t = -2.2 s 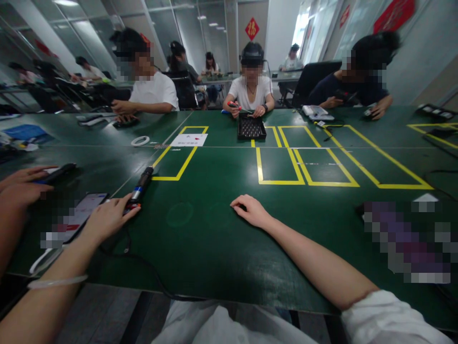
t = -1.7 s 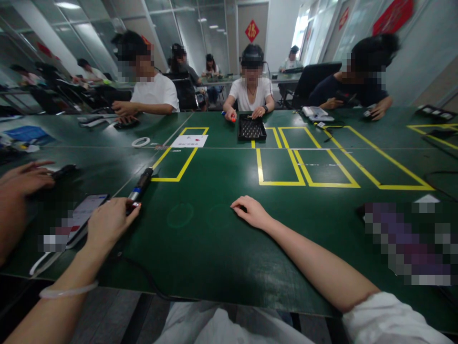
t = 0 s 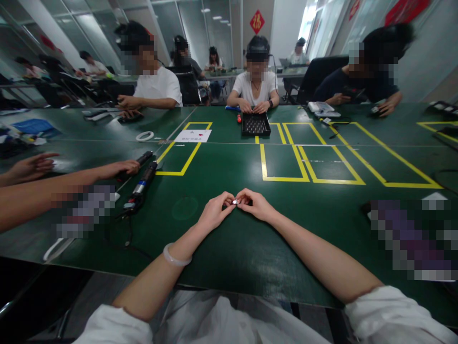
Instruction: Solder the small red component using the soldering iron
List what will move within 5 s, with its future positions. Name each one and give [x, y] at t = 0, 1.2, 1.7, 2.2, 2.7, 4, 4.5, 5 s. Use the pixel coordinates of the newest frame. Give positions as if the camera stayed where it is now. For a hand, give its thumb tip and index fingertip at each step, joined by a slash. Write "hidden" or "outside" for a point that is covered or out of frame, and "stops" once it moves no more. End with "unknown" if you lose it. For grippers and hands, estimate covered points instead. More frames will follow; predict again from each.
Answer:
black and blue corded soldering tool: [142, 185] [142, 185] [142, 185] [142, 185] [142, 185] [144, 186] [204, 183] [229, 185]
left hand: [235, 206]/[236, 202] [235, 206]/[236, 202] [234, 206]/[235, 203] [234, 204]/[235, 205] [234, 206]/[235, 203] [153, 203]/[144, 194] [210, 206]/[203, 190] [234, 210]/[229, 190]

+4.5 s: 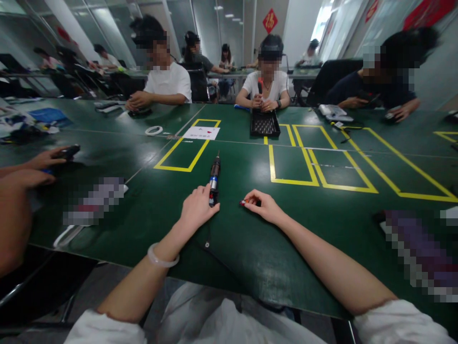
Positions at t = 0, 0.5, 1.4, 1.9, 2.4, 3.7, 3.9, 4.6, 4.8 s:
black and blue corded soldering tool: [214, 181] [240, 184] [239, 183] [208, 185] hidden [138, 189] stops
small red component: [243, 204] [245, 202] [242, 202] [202, 205] hidden [186, 198] [225, 194] [236, 201] [236, 202]
left hand: [218, 204]/[212, 187] [242, 209]/[238, 189] [242, 205]/[236, 186] [205, 207]/[201, 189] unknown

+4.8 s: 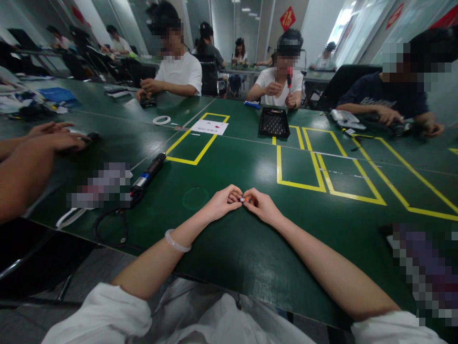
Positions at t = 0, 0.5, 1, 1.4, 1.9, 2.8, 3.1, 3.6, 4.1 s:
black and blue corded soldering tool: [147, 177] [147, 177] [147, 177] [147, 177] [147, 177] [191, 179] [233, 185] [247, 187] [245, 185]
left hand: [242, 205]/[242, 196] [243, 201]/[243, 197] [242, 201]/[243, 198] [242, 201]/[243, 197] [178, 187]/[175, 174] [194, 202]/[188, 185] [228, 211]/[228, 191] [240, 212]/[241, 191] [241, 208]/[239, 188]

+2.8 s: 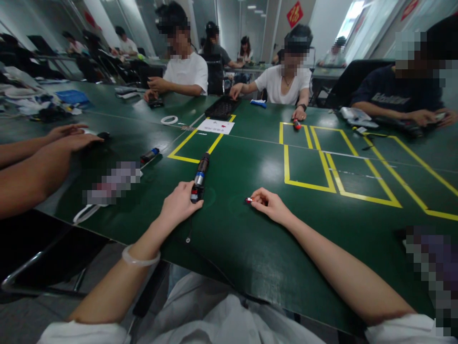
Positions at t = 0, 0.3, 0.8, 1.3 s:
black and blue corded soldering tool: [200, 178] [242, 184] [256, 187] [254, 185]
left hand: [202, 200]/[196, 184] [236, 210]/[236, 190] [248, 211]/[249, 190] [249, 207]/[247, 187]

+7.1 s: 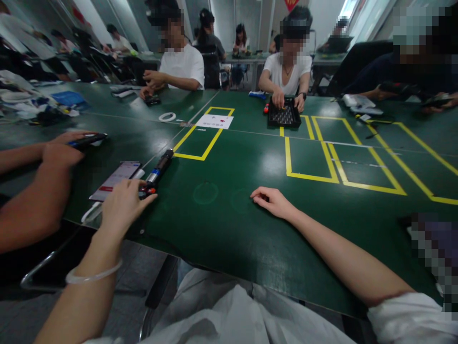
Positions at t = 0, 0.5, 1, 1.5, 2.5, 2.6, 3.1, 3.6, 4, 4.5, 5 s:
small red component: [152, 191] [157, 179] [258, 186] [255, 190] [254, 187] [255, 188] [257, 190] [256, 190] [257, 188] [255, 191] [254, 193]
left hand: [158, 195]/[147, 185] [163, 180]/[157, 178] [259, 187]/[261, 182] [256, 185]/[256, 186] [255, 191]/[255, 188] [255, 192]/[255, 188] [257, 198]/[256, 192] [257, 193]/[256, 189] [255, 188]/[254, 185] [169, 181]/[160, 170] [169, 192]/[161, 180]
right hand: [255, 200]/[252, 199] [255, 200]/[252, 199] [260, 192]/[259, 183] [258, 195]/[257, 191] [256, 192]/[256, 189] [256, 192]/[257, 190] [258, 193]/[258, 191] [258, 194]/[258, 190] [259, 193]/[260, 188] [258, 194]/[258, 190] [256, 194]/[256, 190]

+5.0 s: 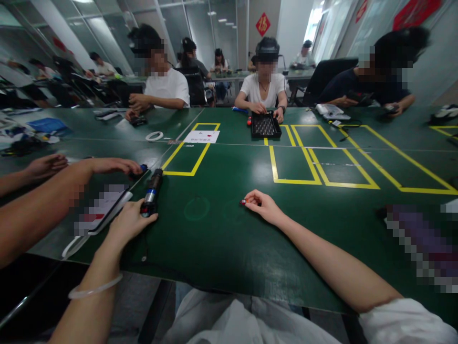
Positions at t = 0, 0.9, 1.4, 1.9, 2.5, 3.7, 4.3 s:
black and blue corded soldering tool: [152, 193] [246, 185] [244, 186] [244, 185] [224, 183] [161, 177] [161, 177]
small red component: [243, 204] [248, 200] [245, 203] [241, 205] [217, 202] [148, 186] [246, 199]
left hand: [160, 212]/[151, 201] [247, 209]/[241, 192] [245, 208]/[240, 191] [245, 206]/[241, 189] [220, 203]/[218, 185] [158, 185]/[150, 187] [247, 197]/[250, 188]

